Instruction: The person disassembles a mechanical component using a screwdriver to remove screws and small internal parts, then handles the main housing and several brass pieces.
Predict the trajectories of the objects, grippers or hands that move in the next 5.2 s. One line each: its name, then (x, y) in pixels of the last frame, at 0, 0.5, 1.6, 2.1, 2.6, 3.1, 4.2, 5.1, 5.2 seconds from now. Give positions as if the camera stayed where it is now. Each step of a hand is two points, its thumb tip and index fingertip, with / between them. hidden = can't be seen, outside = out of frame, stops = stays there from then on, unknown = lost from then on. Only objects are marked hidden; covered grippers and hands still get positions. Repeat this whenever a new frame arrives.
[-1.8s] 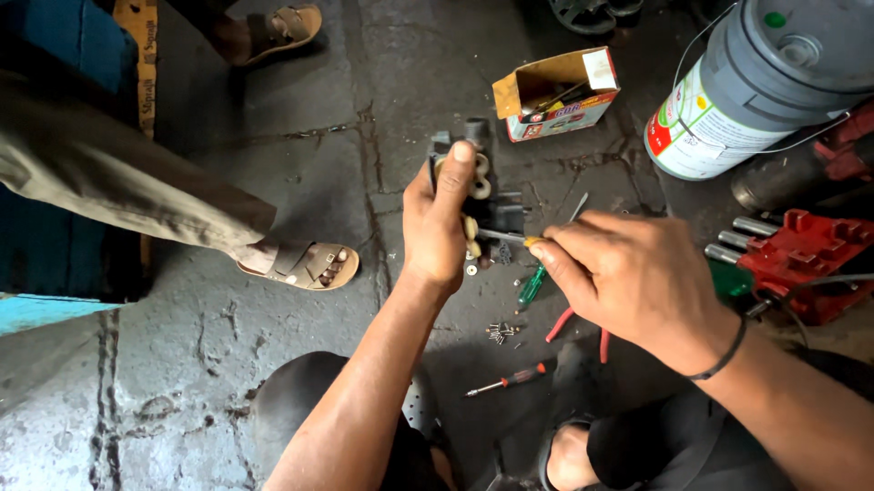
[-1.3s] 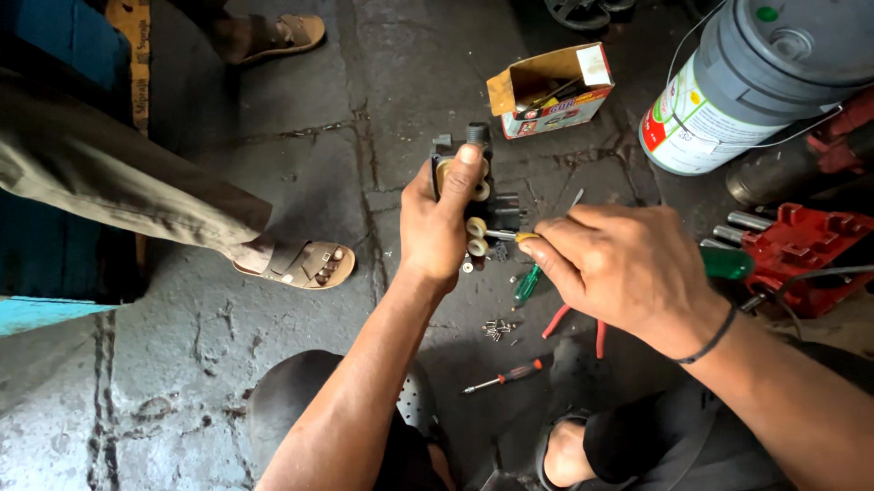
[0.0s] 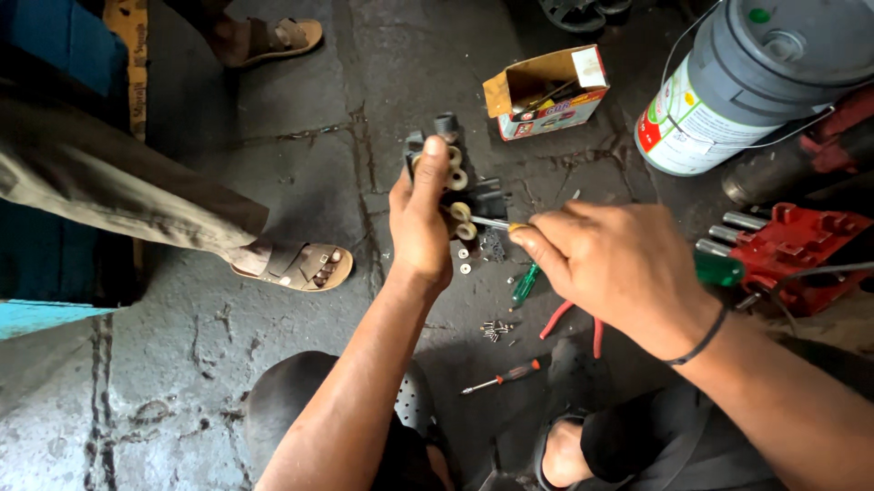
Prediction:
black valve housing: (451, 188) (470, 206) (446, 195) (436, 177) (436, 189) (429, 185) (416, 169) (420, 156) (417, 153)
large screwdriver with yellow shaft and green handle: (598, 245) (607, 244) (583, 258) (563, 247) (541, 267) (530, 265) (515, 269) (535, 252) (533, 252)
brass-coloured valve insert with two white rings: (459, 221) (466, 238) (449, 214) (445, 193) (443, 201) (429, 197) (436, 175) stops
left hand: (430, 143)/(464, 158) (439, 149)/(477, 185) (409, 152)/(450, 164) (435, 156)/(434, 151) (433, 170)/(443, 164) (420, 162)/(437, 165) (415, 144)/(421, 146) (421, 139)/(429, 136) (420, 139)/(429, 135)
right hand: (514, 236)/(548, 239) (516, 250)/(546, 244) (534, 254)/(535, 220) (542, 262)/(529, 214) (535, 283)/(502, 229) (542, 287)/(502, 237) (520, 283)/(500, 242) (536, 266)/(515, 223) (537, 268)/(516, 222)

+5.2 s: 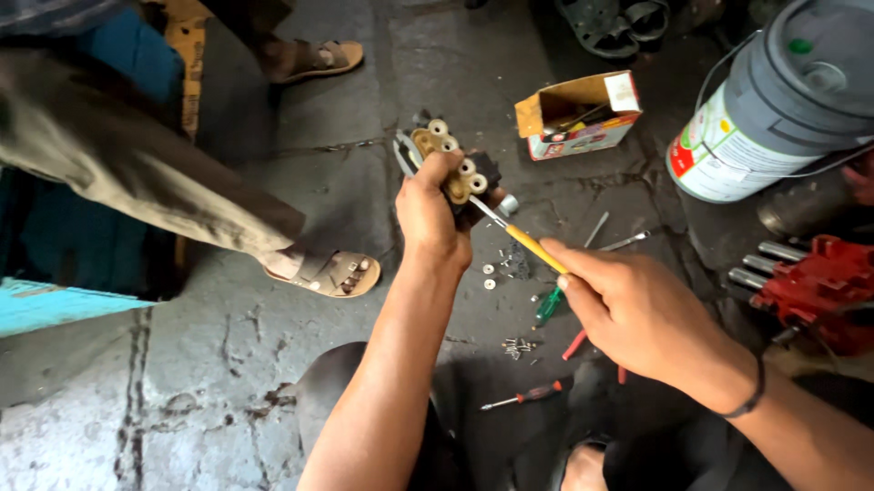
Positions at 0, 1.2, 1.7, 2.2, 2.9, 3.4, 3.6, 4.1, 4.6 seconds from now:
black valve housing: (448, 166) (455, 176) (456, 180) (456, 182) (452, 184) (453, 185) (448, 184) (447, 183) (447, 169)
large screwdriver with yellow shaft and green handle: (560, 267) (540, 270) (536, 271) (537, 274) (516, 267) (516, 264) (516, 265) (518, 267) (526, 263)
brass-coloured valve insert with two white rings: (466, 181) (461, 185) (465, 187) (464, 190) (455, 186) (453, 186) (450, 186) (447, 184) (457, 183)
left hand: (453, 153)/(461, 150) (450, 160)/(460, 159) (455, 163)/(463, 162) (454, 166)/(460, 166) (444, 166)/(459, 165) (441, 166)/(449, 165) (437, 166)/(448, 167) (437, 165)/(449, 161) (444, 159)/(448, 155)
right hand: (564, 283)/(543, 237) (547, 287)/(525, 243) (543, 290)/(526, 247) (544, 294)/(522, 245) (529, 293)/(515, 246) (531, 290)/(516, 243) (528, 288)/(515, 242) (527, 289)/(515, 242) (527, 278)/(516, 236)

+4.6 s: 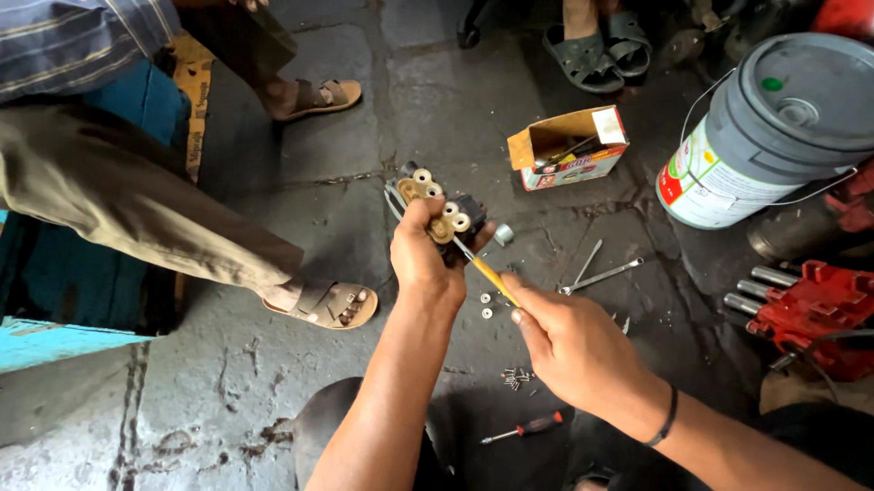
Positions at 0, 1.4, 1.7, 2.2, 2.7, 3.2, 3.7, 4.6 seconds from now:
black valve housing: (438, 211) (433, 218) (439, 218) (440, 216) (438, 214) (442, 213) (450, 223) (465, 250)
large screwdriver with yellow shaft and green handle: (515, 300) (517, 297) (515, 297) (521, 300) (517, 301) (514, 302) (547, 298) (626, 234)
brass-coloured valve insert with two white rings: (448, 224) (441, 227) (436, 228) (439, 229) (436, 228) (436, 222) (440, 222) (563, 249)
left hand: (435, 202)/(439, 198) (428, 201)/(434, 197) (431, 204)/(446, 199) (432, 203)/(446, 196) (432, 202)/(445, 195) (431, 197)/(454, 192) (440, 200)/(460, 199) (446, 209)/(472, 222)
right hand: (516, 315)/(504, 274) (518, 311)/(499, 270) (515, 311)/(497, 270) (518, 312)/(499, 270) (514, 315)/(494, 271) (514, 318)/(495, 275) (540, 315)/(528, 301) (584, 245)/(581, 242)

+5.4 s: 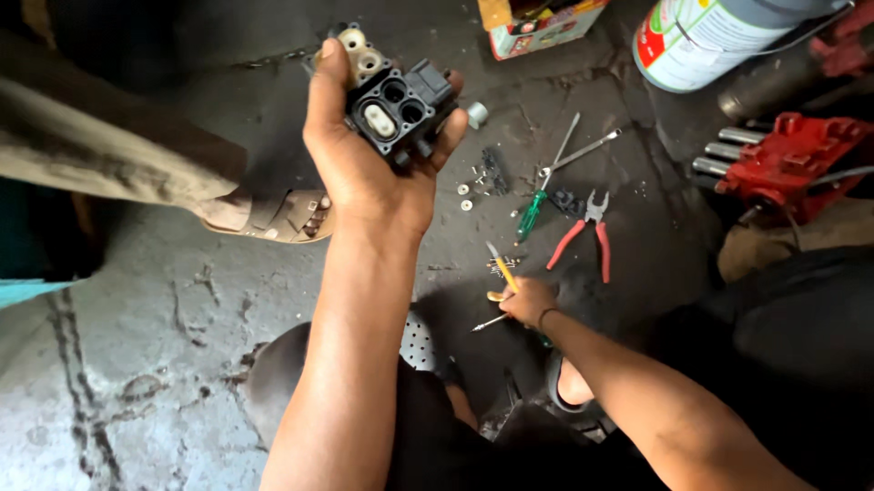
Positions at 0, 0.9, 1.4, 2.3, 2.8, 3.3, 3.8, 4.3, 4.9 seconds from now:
black valve housing: (385, 98) (455, 110) (487, 127) (505, 138) (544, 137) (587, 110) (583, 113) (576, 120) (473, 86)
large screwdriver with yellow shaft and green handle: (515, 286) (704, 60) (767, 107) (738, 82) (649, 130) (694, 91) (691, 95) (691, 94) (634, 146)
left hand: (324, 45)/(386, 59) (375, 52)/(456, 52) (414, 69)/(499, 74) (434, 67)/(516, 89) (477, 70)/(556, 95) (583, 149)/(577, 82) (583, 159)/(580, 92) (584, 157)/(580, 97) (456, 55)/(478, 49)
right hand: (501, 304)/(506, 297) (656, 72)/(639, 73) (652, 116)/(629, 110) (710, 114)/(673, 131) (599, 168)/(598, 142) (650, 132)/(646, 112) (646, 135)/(645, 112) (636, 141)/(643, 110) (614, 198)/(591, 143)

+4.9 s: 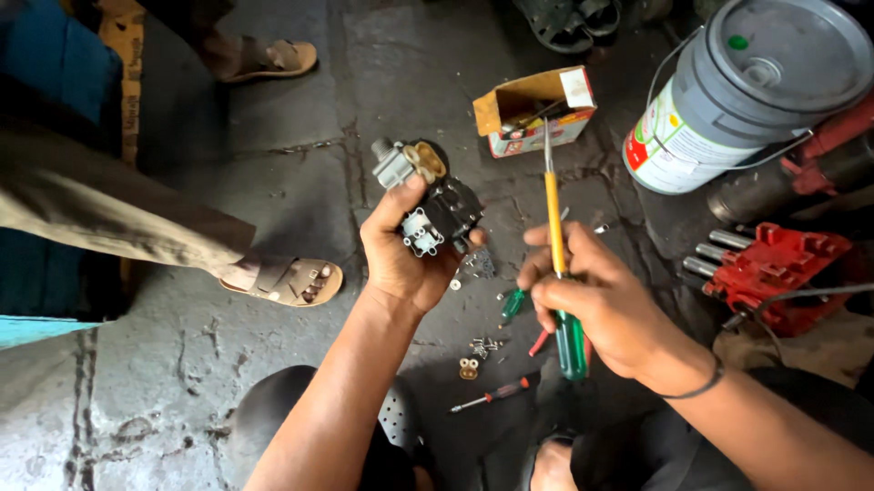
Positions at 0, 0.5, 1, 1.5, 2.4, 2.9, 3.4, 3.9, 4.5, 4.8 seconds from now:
black valve housing: (429, 199) (392, 179) (417, 183) (418, 202) (430, 183) (431, 201) (426, 207) (426, 206) (421, 201) (417, 197)
large screwdriver with yellow shaft and green handle: (557, 248) (522, 274) (553, 241) (521, 263) (528, 248) (525, 248) (517, 266) (519, 261) stops
left hand: (413, 180)/(437, 172) (371, 163)/(391, 151) (397, 177)/(420, 152) (358, 156)/(420, 157) (381, 161)/(417, 153) (397, 162)/(421, 173) (392, 168)/(406, 176) (374, 158)/(403, 173) (385, 162)/(400, 173) (416, 183)/(411, 178)
right hand: (540, 289)/(526, 244) (527, 296)/(519, 260) (547, 267)/(533, 243) (537, 300)/(514, 244) (543, 276)/(518, 228) (539, 282)/(519, 229) (532, 299)/(506, 239) (531, 292)/(511, 238) stops

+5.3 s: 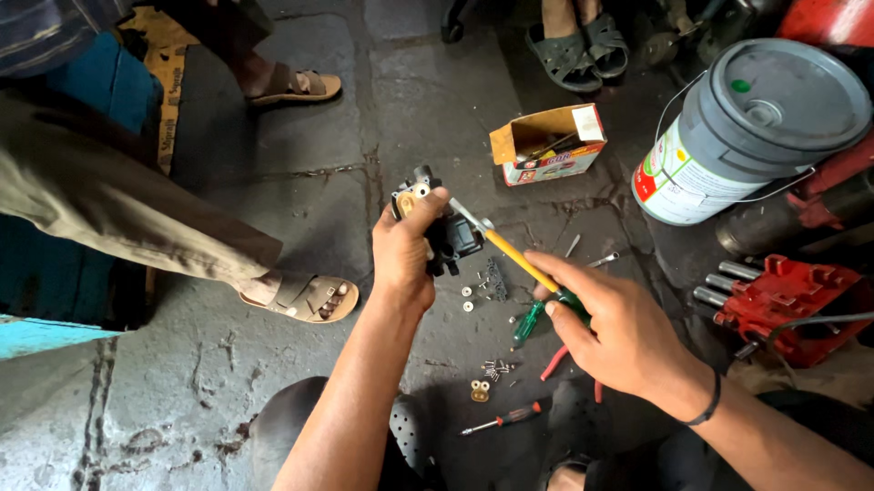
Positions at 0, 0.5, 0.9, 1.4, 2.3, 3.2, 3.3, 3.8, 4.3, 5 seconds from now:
black valve housing: (437, 222) (444, 221) (445, 227) (453, 222) (449, 202) (461, 200) (462, 199) (466, 199) (463, 193) (460, 194)
large screwdriver with yellow shaft and green handle: (538, 274) (543, 272) (540, 277) (544, 275) (516, 285) (500, 270) (502, 273) (492, 276) (502, 277) (510, 273)
left hand: (435, 198)/(430, 198) (451, 198)/(439, 200) (447, 210)/(438, 207) (436, 202)/(437, 217) (470, 204)/(443, 197) (477, 195)/(450, 195) (477, 195)/(452, 195) (478, 200)/(464, 198) (475, 199)/(459, 197) (474, 202)/(456, 199)
right hand: (551, 308)/(532, 255) (559, 309)/(543, 255) (560, 319)/(546, 259) (556, 312)/(544, 250) (514, 307)/(506, 261) (495, 307)/(498, 260) (498, 299)/(498, 255) (493, 290)/(476, 291) (508, 292)/(485, 295) (515, 287)/(493, 286)

